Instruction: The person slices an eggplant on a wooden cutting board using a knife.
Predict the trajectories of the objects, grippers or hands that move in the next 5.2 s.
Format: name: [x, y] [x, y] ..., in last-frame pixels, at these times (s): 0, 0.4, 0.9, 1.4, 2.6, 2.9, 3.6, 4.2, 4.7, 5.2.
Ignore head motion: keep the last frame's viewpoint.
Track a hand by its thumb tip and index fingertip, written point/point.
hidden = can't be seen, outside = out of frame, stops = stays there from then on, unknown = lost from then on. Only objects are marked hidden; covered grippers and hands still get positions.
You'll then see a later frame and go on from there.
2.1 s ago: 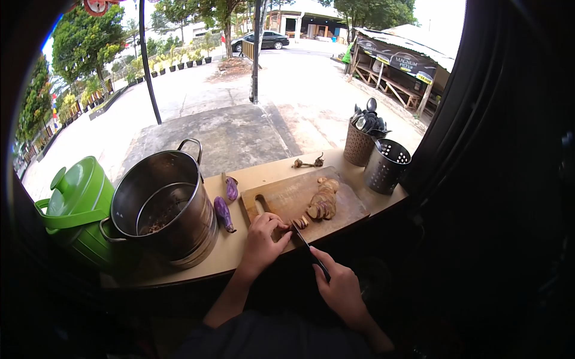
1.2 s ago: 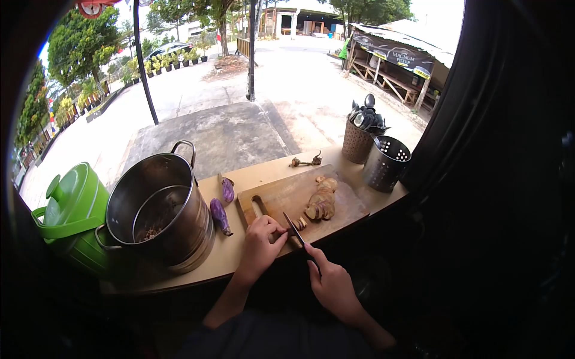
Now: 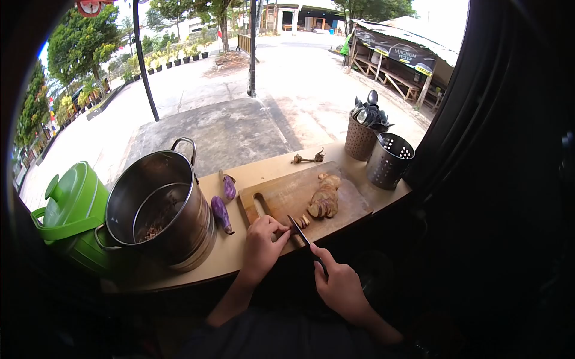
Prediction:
black-handled kitchen knife: [308, 242] [294, 225] [293, 223] [309, 246] [307, 247] [308, 246] [307, 239] [304, 240] stops
left hand: [288, 232]/[283, 231] [288, 233]/[284, 232] [288, 232]/[284, 231] [287, 230]/[282, 229] [290, 235]/[290, 220] [293, 236]/[292, 222] [285, 230]/[280, 219] [284, 231]/[279, 230] stops
right hand: [316, 265]/[314, 245] [304, 249]/[302, 229] [299, 245]/[299, 224] [319, 270]/[316, 252] [316, 265]/[311, 245] [316, 265]/[312, 244] [314, 263]/[313, 240] [311, 264]/[309, 241] [311, 263]/[309, 242] [309, 259]/[308, 238]

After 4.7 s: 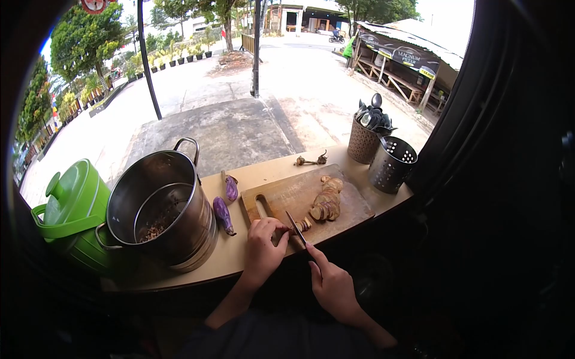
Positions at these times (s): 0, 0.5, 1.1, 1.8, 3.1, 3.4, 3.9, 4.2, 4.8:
black-handled kitchen knife: [305, 241] [303, 240] [294, 222] [299, 233] [310, 247] [319, 249] [359, 245] [368, 245] [369, 251]
left hand: [285, 234]/[282, 230] [287, 233]/[284, 229] [287, 233]/[283, 228] [288, 233]/[283, 233] [290, 235]/[292, 225] [291, 235]/[293, 227] [292, 240]/[296, 223] [296, 238]/[311, 222] [296, 235]/[313, 228]
right hand: [312, 266]/[311, 245] [311, 262]/[310, 241] [300, 242]/[299, 223] [305, 255]/[305, 235] [323, 268]/[316, 247] [334, 271]/[325, 251] [363, 265]/[364, 245] [373, 268]/[374, 249] [375, 270]/[376, 252]

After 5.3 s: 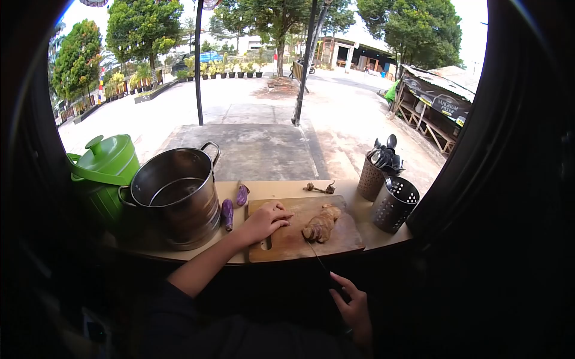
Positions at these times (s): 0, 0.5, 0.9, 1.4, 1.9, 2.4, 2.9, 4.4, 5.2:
black-handled kitchen knife: [326, 271] [328, 272] [325, 273] [325, 271] [325, 271] [314, 258] [308, 255] [299, 250] [302, 254]
small eggplant piece: hidden hidden hidden hidden [282, 227] [286, 239] stops
left hand: [286, 225]/[291, 215] [279, 227]/[278, 220] [278, 226]/[276, 219] [281, 229]/[279, 223] [283, 231]/[279, 225] [288, 245]/[285, 238] stops
right hand: [330, 291]/[334, 274] [331, 291]/[335, 274] [328, 292]/[332, 274] [329, 293]/[333, 275] [330, 292]/[332, 275] [319, 275]/[319, 258] [316, 269]/[316, 254] [304, 264]/[303, 252] [310, 268]/[308, 256]

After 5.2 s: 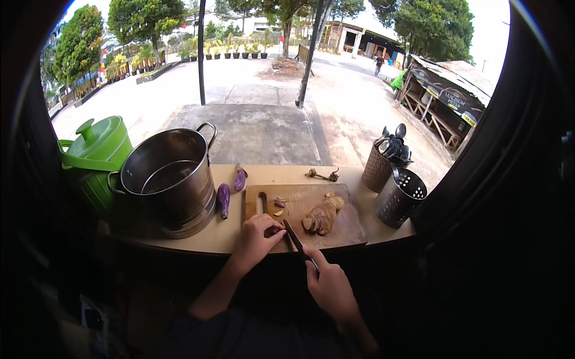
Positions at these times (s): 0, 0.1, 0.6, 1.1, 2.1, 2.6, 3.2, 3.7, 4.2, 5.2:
black-handled kitchen knife: [301, 249] [299, 245] [299, 244] [316, 251] [302, 253] [296, 245] stops
right hand: [309, 264]/[308, 251] [305, 260]/[305, 248] [305, 259]/[305, 246] [321, 269]/[320, 251] [308, 275]/[308, 254] [301, 262]/[300, 247] [303, 267]/[301, 250] [302, 269]/[300, 251] [299, 264]/[298, 247] [303, 270]/[301, 252]

